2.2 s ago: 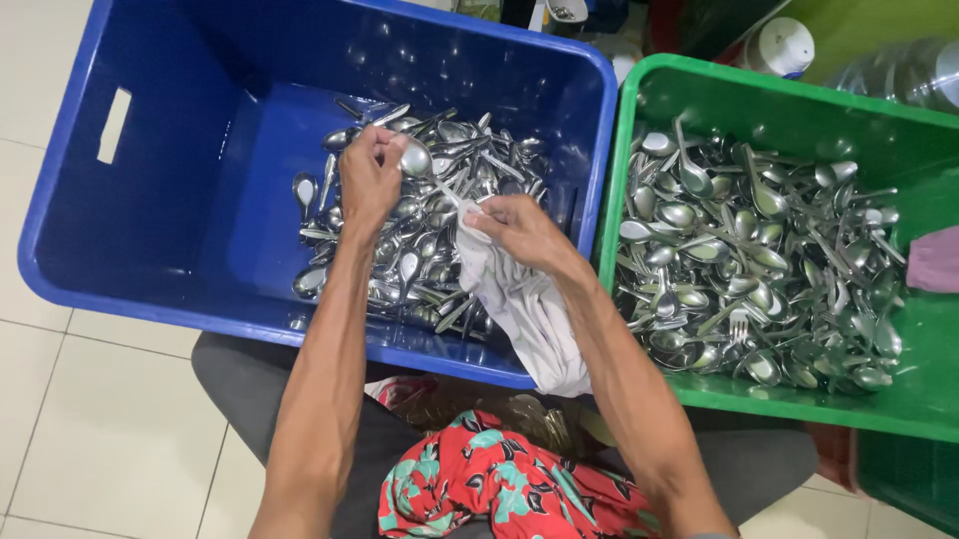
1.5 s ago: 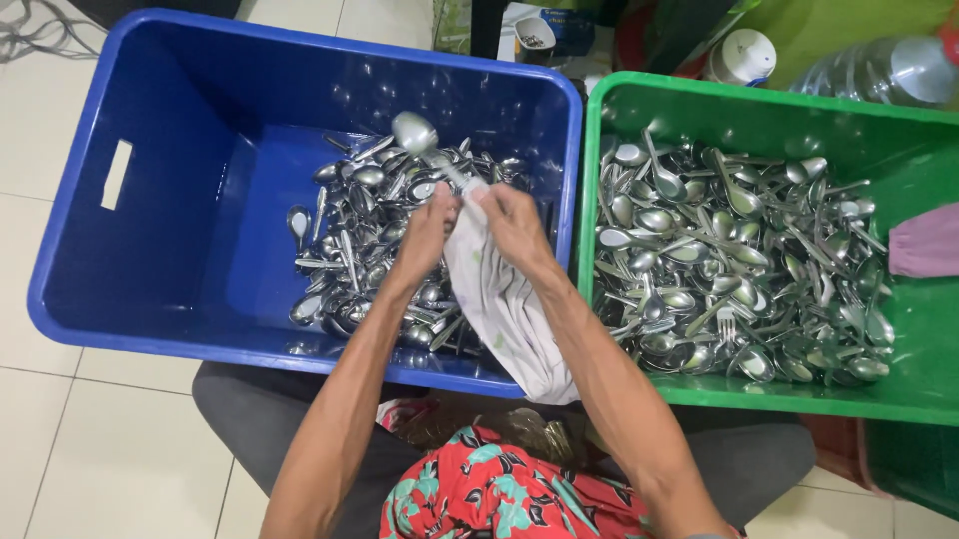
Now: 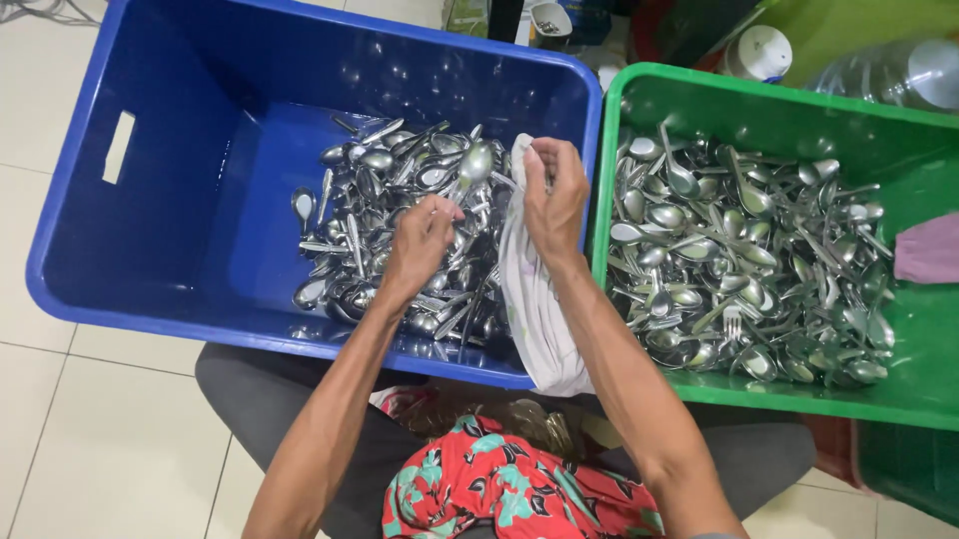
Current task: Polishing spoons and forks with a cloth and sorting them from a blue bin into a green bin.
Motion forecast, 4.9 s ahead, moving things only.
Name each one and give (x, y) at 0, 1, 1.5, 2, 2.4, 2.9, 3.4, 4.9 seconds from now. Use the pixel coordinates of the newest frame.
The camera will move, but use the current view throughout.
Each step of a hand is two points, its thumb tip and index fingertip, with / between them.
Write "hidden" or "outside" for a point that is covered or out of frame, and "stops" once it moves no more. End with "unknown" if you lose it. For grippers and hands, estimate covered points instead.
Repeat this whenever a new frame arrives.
white patterned cloth: (532, 299) (521, 285) (532, 290) (530, 305) (523, 291) (507, 290) (517, 302) (505, 281)
long-handled metal spoon: (465, 180) (482, 196) (470, 178) (469, 172) (481, 174) (437, 189) (409, 158) hidden
left hand: (447, 215)/(464, 220) (462, 219)/(460, 222) (456, 208)/(459, 217) (454, 207)/(460, 217) (472, 213)/(482, 233) (425, 169)/(419, 197) (418, 172)/(440, 170) (466, 157)/(465, 146)
right hand: (530, 150)/(530, 146) (532, 150)/(521, 153) (538, 160)/(524, 172) (471, 181)/(469, 176) (465, 186)/(472, 188) (460, 198)/(451, 196) (452, 218)/(456, 208) (508, 184)/(480, 168)

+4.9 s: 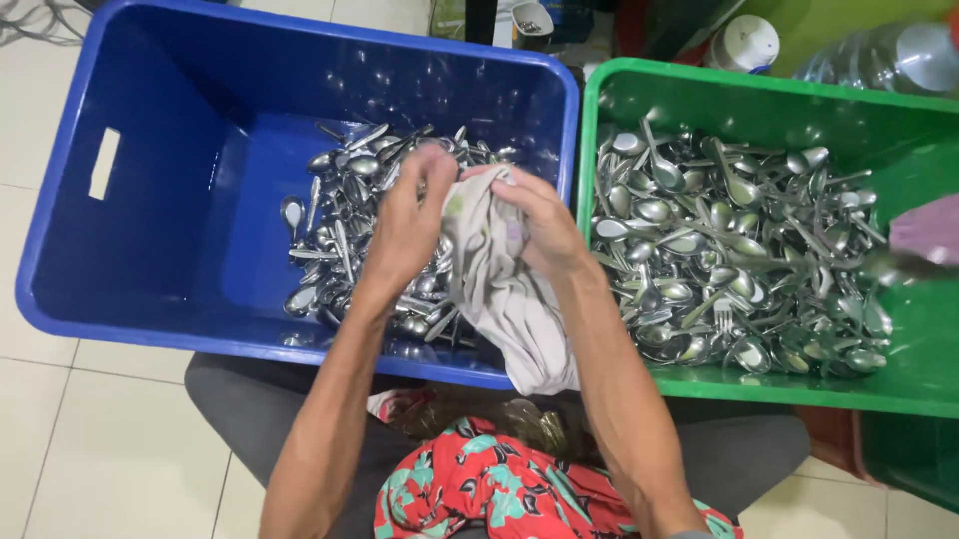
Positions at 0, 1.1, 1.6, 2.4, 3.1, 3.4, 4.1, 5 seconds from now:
white patterned cloth: (498, 284) (656, 525) (653, 403) (662, 221) (527, 281) (529, 284) (523, 288) (535, 304)
long-handled metal spoon: hidden hidden hidden hidden hidden hidden (451, 207) (415, 184)
left hand: (452, 165)/(454, 153) (496, 423)/(477, 369) (597, 503)/(641, 464) (627, 437)/(612, 389) (383, 221)/(367, 219) (374, 160)/(373, 160) (413, 167)/(410, 174) (387, 154)/(386, 158)
right hand: (497, 188)/(470, 174) outside (762, 381)/(682, 283) (774, 93)/(699, 100) (500, 140)/(491, 152) (498, 151)/(495, 158) (460, 195)/(456, 187) (455, 230)/(461, 235)

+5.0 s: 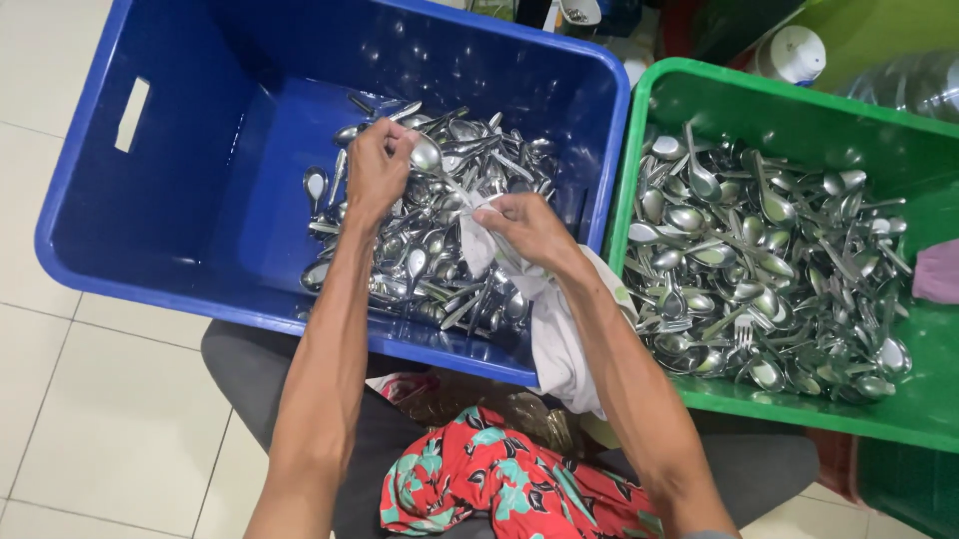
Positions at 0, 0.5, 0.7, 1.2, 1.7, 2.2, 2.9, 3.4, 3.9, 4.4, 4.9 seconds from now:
white patterned cloth: (551, 307) (539, 289) (534, 291) (550, 315) (547, 306) (555, 301) (545, 283) (554, 310) (555, 315) (540, 293) (541, 288)
long-handled metal spoon: (441, 172) (511, 91) (504, 100) (413, 125) (476, 184) (489, 175) (481, 172) (475, 186) (481, 190) (487, 184) (468, 171)
left hand: (414, 138)/(411, 143) (507, 244)/(510, 235) (492, 212)/(498, 226) (410, 166)/(429, 174) (460, 209)/(472, 233) (463, 211)/(474, 236) (453, 198)/(478, 220) (459, 201)/(471, 222) (472, 213)/(472, 225) (465, 206)/(471, 219) (455, 204)/(467, 221)
right hand: (478, 223)/(483, 229) (526, 165)/(524, 174) (522, 167)/(521, 176) (504, 205)/(492, 199) (505, 155)/(508, 158) (510, 168)/(513, 172) (551, 137)/(554, 139) (491, 162)/(481, 154) (501, 159)/(501, 164) (531, 138)/(520, 139) (526, 149)/(516, 164)

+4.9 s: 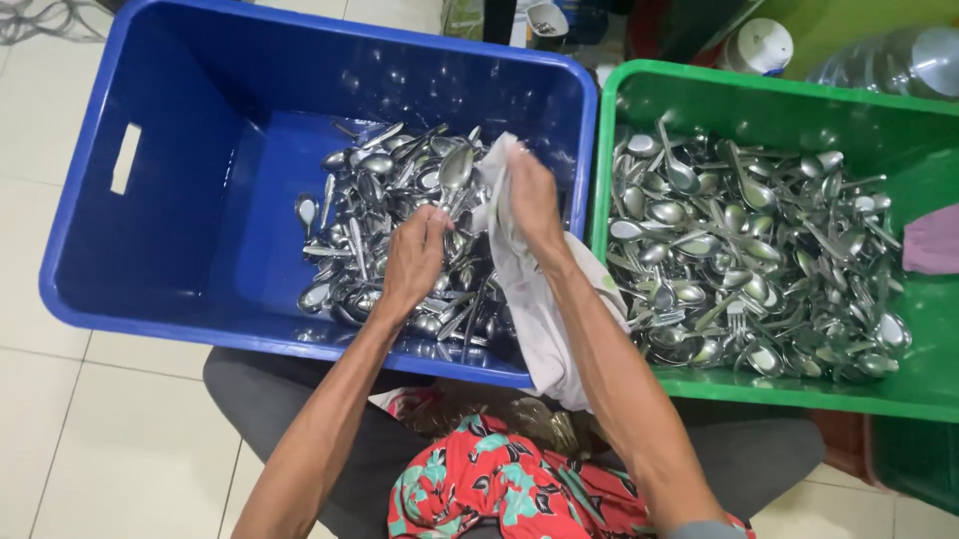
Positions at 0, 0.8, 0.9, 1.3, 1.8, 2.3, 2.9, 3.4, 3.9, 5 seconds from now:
white patterned cloth: (532, 292) (524, 291) (527, 297) (537, 315) (534, 316) (529, 320) (539, 323) (536, 321) (535, 319) (523, 286)
long-handled metal spoon: (451, 184) (486, 189) (476, 174) (441, 190) (440, 190) (402, 166) (392, 159) (459, 179) (464, 200) hidden
left hand: (441, 217)/(454, 233) (472, 222)/(484, 248) (470, 216)/(482, 250) (435, 168)/(421, 175) (431, 162)/(429, 195) (421, 182)/(443, 182) (406, 182)/(414, 160) (442, 210)/(459, 229) (450, 221)/(456, 234) (434, 177)/(437, 182)
right hand: (504, 159)/(496, 174) (509, 153)/(487, 168) (493, 163)/(476, 190) (453, 198)/(460, 219) (451, 216)/(456, 228) (449, 227)/(455, 244) (449, 213)/(449, 202) (460, 190)/(461, 187) (470, 184)/(470, 176) (494, 183)/(491, 168)

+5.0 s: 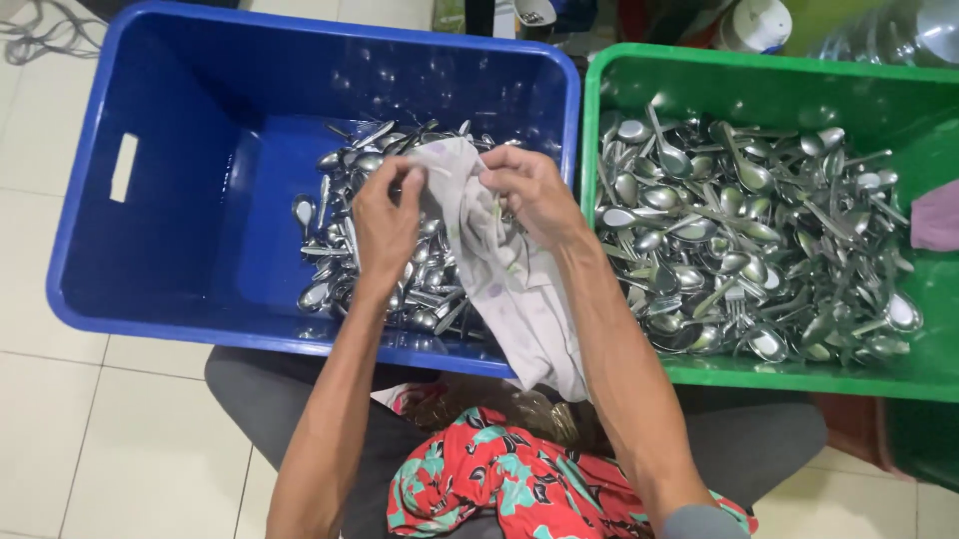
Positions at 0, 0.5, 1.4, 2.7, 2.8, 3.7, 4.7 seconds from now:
white patterned cloth: (509, 277) (506, 287) (518, 313) (522, 279) (521, 275) (514, 299) (503, 290)
left hand: (416, 171)/(419, 176) (421, 184)/(434, 192) (509, 247)/(509, 245) (379, 200)/(370, 196) (371, 198)/(368, 197) (356, 175)/(365, 185) (372, 171)/(378, 179)
right hand: (475, 174)/(472, 160) (467, 171)/(451, 184) (529, 270)/(497, 225) (477, 151)/(477, 160) (486, 143)/(481, 158) (458, 157)/(458, 136) (447, 186)/(438, 174)

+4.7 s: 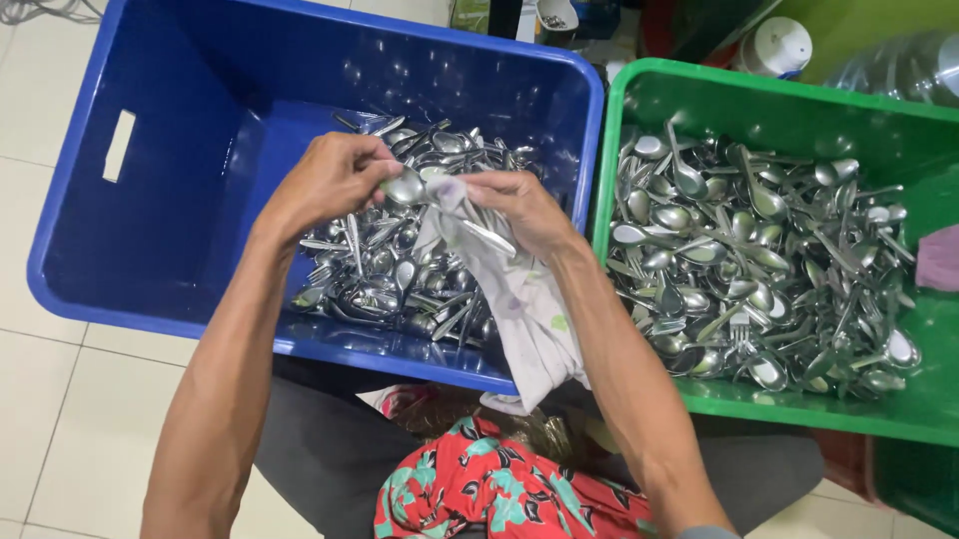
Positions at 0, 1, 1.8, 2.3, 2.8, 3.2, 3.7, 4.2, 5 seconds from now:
white patterned cloth: (517, 299) (523, 289) (519, 294) (518, 290) (525, 321) (522, 317) (527, 298) (529, 313) (527, 308)
long-handled metal spoon: (432, 204) (462, 110) (431, 130) (432, 165) (461, 193) (468, 201) (453, 189) (458, 193) (456, 180)
left hand: (390, 169)/(395, 177) (442, 193)/(441, 191) (462, 164)/(483, 173) (423, 191)/(447, 207) (449, 219)/(467, 243) (450, 222)/(469, 242) (438, 221)/(458, 227) (445, 224)/(455, 234) (447, 209)/(455, 214)
right hand: (466, 189)/(457, 176) (483, 173)/(496, 165) (476, 184)/(486, 171) (494, 167)/(492, 146) (469, 181)/(472, 179) (480, 177)/(482, 176) (504, 163)/(504, 144) (454, 187)/(453, 178) (504, 166)/(501, 165)

